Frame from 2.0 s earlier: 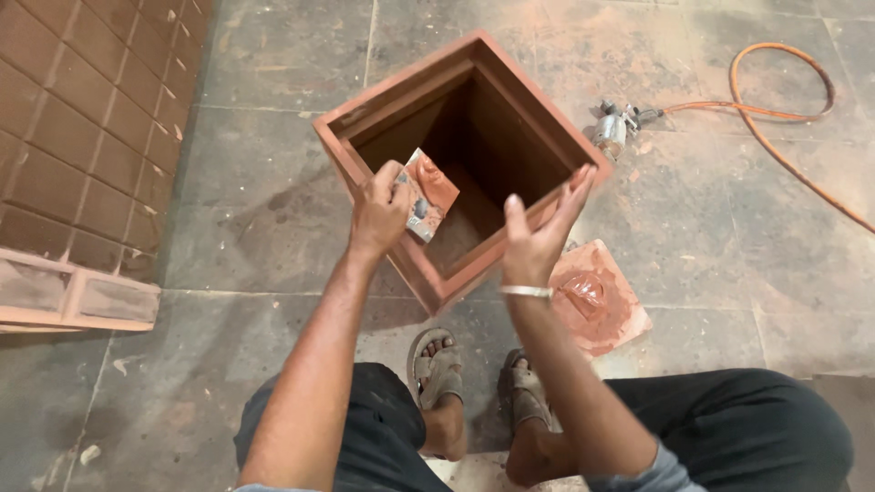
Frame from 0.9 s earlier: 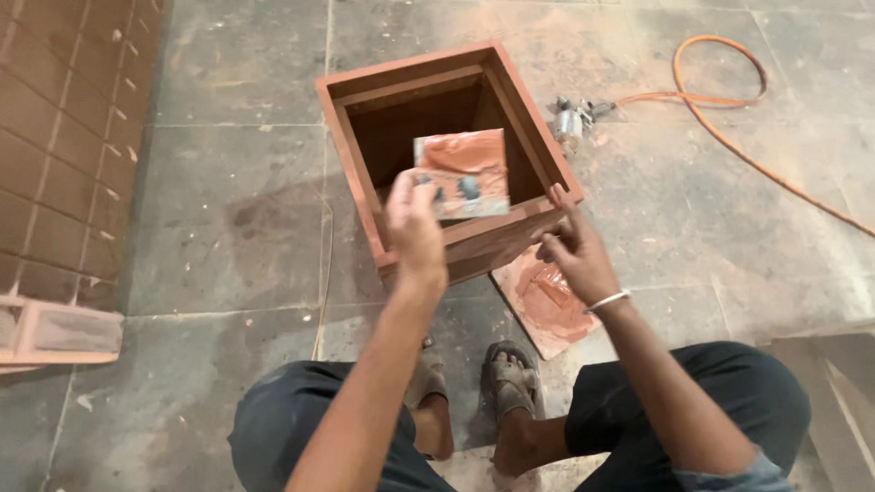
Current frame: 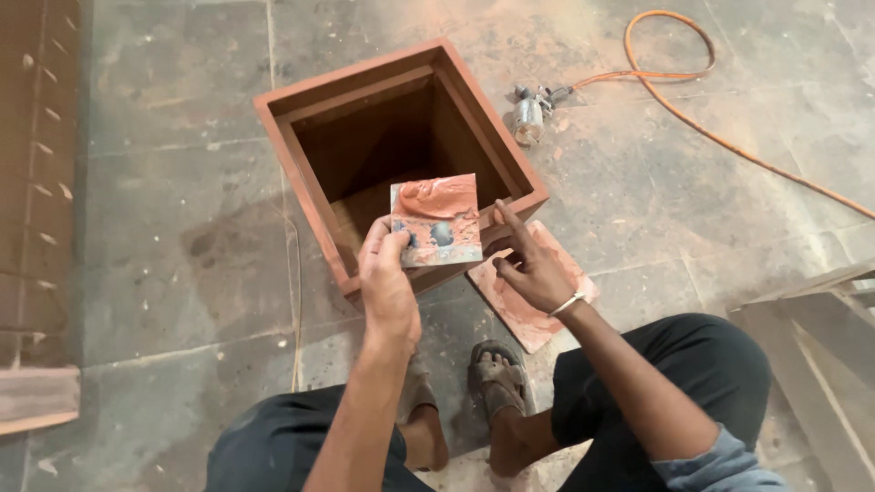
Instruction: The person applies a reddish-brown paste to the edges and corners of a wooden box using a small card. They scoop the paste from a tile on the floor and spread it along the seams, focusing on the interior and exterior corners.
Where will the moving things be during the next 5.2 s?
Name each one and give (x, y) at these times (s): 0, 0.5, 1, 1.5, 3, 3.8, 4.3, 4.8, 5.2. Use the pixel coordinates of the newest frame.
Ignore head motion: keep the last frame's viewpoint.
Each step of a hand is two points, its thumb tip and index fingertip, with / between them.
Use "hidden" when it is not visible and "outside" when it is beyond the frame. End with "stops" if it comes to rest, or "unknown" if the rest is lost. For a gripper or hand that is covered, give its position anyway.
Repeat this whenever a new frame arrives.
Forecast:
small metal scraper card with paste: (436, 220) (417, 216) (378, 210) (346, 207) (272, 210) (386, 282) (363, 261) (327, 252) (360, 266)
left hand: (402, 233)/(414, 223) (380, 231)/(389, 216) (341, 230)/(349, 217) (313, 233)/(319, 216) (241, 247)/(245, 227) (350, 266)/(375, 236) (312, 256)/(334, 219) (280, 252)/(305, 214) (324, 261)/(343, 231)
right hand: (505, 261)/(509, 199) (493, 254)/(505, 191) (518, 238)/(546, 176) (446, 274)/(471, 208) (383, 309)/(387, 242) (463, 266)/(420, 199) (387, 300)/(383, 289) (504, 247)/(475, 194) (576, 213)/(566, 164)

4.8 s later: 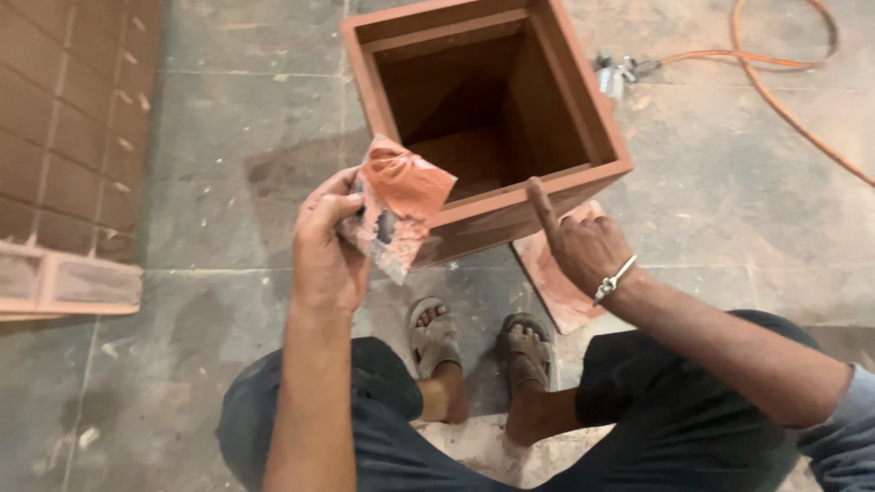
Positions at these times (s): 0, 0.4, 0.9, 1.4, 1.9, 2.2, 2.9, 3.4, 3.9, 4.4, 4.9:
open reddish-brown wooden box: (484, 109) (484, 109) (484, 109) (487, 129) (441, 86) (407, 86) (469, 100) (493, 109) stops
small metal scraper card with paste: (396, 206) (423, 226) (486, 241) (414, 145) (431, 125) (422, 125) (458, 148) (528, 274) (500, 231) (487, 222) (452, 203)
left hand: (352, 199)/(380, 165) (389, 216)/(412, 189) (452, 228)/(479, 203) (387, 128)/(397, 131) (405, 118)/(406, 115) (400, 121)/(400, 125) (441, 159)/(431, 147) (504, 245)/(528, 232) (465, 220)/(483, 203) (449, 211)/(469, 189) (413, 200)/(427, 174)
right hand: (562, 232)/(543, 173) (645, 209)/(643, 155) (569, 285)/(559, 229) (536, 202)/(617, 165) (559, 68)/(579, 26) (520, 131)/(550, 58) (567, 179)/(587, 89) (578, 265)/(544, 229) (595, 262)/(574, 228) (587, 235)/(598, 174) (544, 240)/(556, 171)

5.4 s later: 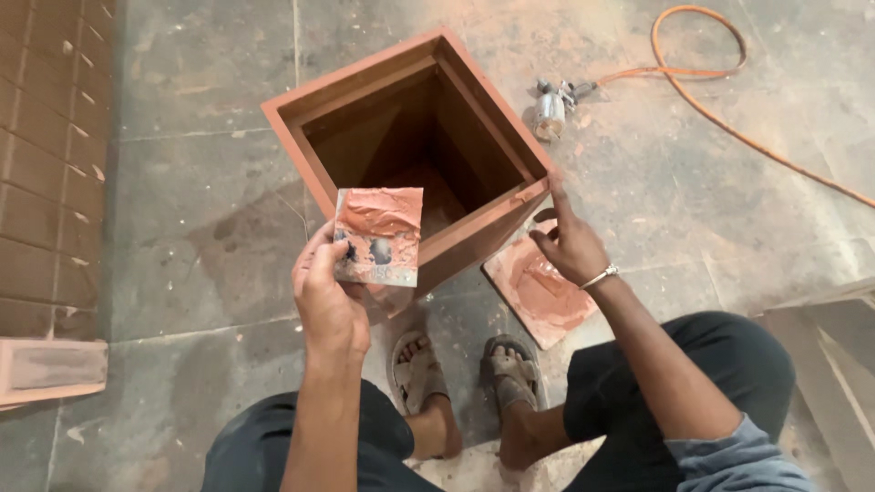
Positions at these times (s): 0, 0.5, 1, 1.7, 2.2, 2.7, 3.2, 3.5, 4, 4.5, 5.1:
small metal scraper card with paste: (377, 236) (370, 219) (333, 217) (328, 219) (317, 213) (400, 291) (343, 261) (356, 263) (352, 266) (471, 304) (425, 262)
left hand: (338, 247)/(349, 214) (333, 239)/(342, 206) (295, 236)/(302, 204) (293, 240)/(296, 210) (283, 235)/(286, 205) (367, 269)/(388, 242) (305, 260)/(321, 223) (313, 259)/(335, 222) (317, 263)/(334, 230) (439, 279)/(465, 256) (386, 250)/(404, 230)
right hand: (535, 235)/(555, 170) (467, 263)/(477, 192) (487, 245)/(511, 180) (442, 312)/(431, 248) (394, 329)/(385, 256) (471, 276)/(421, 238) (437, 307)/(404, 263) (436, 303)/(403, 267) (587, 209)/(564, 157) (543, 334)/(500, 264) (528, 285)/(465, 265)

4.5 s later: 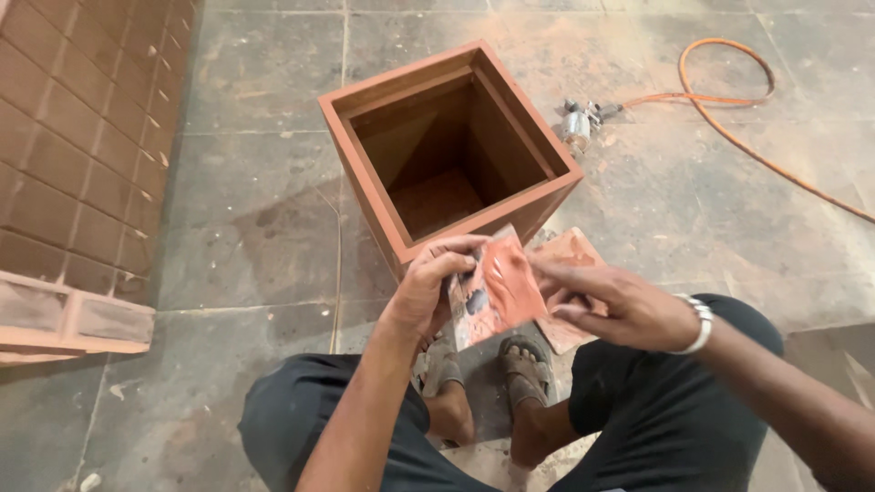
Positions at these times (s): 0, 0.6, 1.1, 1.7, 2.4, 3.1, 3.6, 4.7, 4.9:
small metal scraper card with paste: (495, 288) (455, 249) (329, 125) (312, 117) (320, 116) (318, 116) (322, 114) (426, 128) (423, 118)
left hand: (467, 263)/(492, 244) (421, 235)/(439, 219) (300, 132)/(303, 111) (289, 121)/(292, 104) (298, 121)/(301, 105) (298, 122)/(298, 105) (300, 120)/(303, 103) (395, 121)/(406, 109) (392, 113)/(402, 99)
right hand: (559, 318)/(523, 251) (547, 272)/(492, 250) (413, 140)/(399, 132) (362, 168)/(350, 159) (377, 162)/(361, 158) (378, 164)/(363, 161) (367, 158)/(349, 144) (498, 108)/(464, 107) (506, 89)/(476, 88)

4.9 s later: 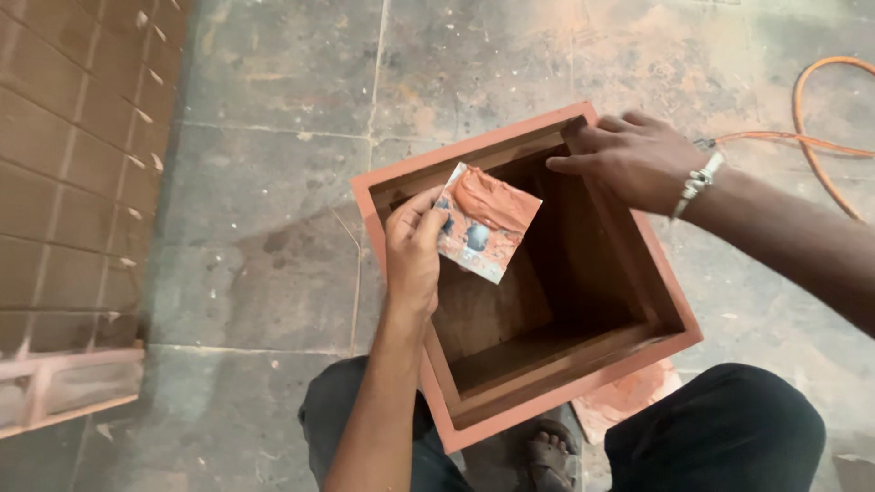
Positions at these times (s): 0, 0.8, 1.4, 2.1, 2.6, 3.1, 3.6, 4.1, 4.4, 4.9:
small metal scraper card with paste: (485, 223) (489, 211) (491, 207) (498, 207) (500, 206) (558, 279) (510, 231) (499, 222) (511, 231) (510, 240)
left hand: (442, 211)/(457, 187) (447, 198)/(461, 176) (446, 193)/(462, 171) (451, 192)/(468, 170) (450, 194)/(466, 169) (520, 245)/(552, 224) (463, 213)/(485, 191) (455, 207)/(481, 189) (467, 214)/(492, 199) (476, 220)/(503, 211)
right hand: (600, 176)/(557, 161) (608, 166)/(567, 158) (613, 168)/(574, 153) (620, 191)/(582, 155) (637, 138)/(597, 123) (680, 282)/(617, 241) (662, 281)/(595, 275) (652, 319)/(631, 316) (661, 318)/(653, 317) (639, 324)/(639, 323)

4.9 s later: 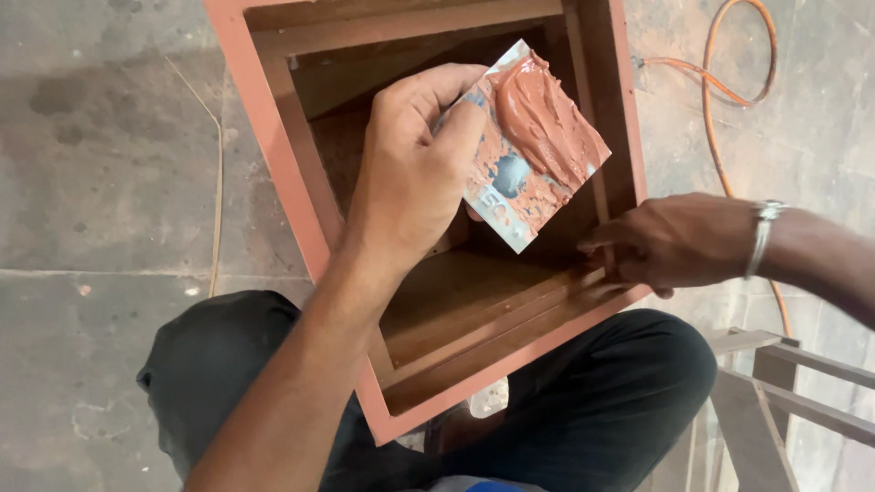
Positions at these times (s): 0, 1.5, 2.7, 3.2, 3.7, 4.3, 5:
small metal scraper card with paste: (526, 146) (522, 131) (516, 145) (511, 141) (503, 122) (476, 100) (466, 79)
left hand: (481, 103)/(520, 96) (450, 98)/(466, 56) (454, 106)/(474, 73) (450, 106)/(473, 76) (436, 79)/(437, 101) (406, 28)/(420, 85) (389, 38)/(410, 15)
right hand: (610, 263)/(597, 257) (453, 362)/(418, 349) (467, 354)/(423, 356) (467, 358)/(421, 357) (466, 370)/(403, 347) (456, 358)/(367, 364) (501, 320)/(438, 325)

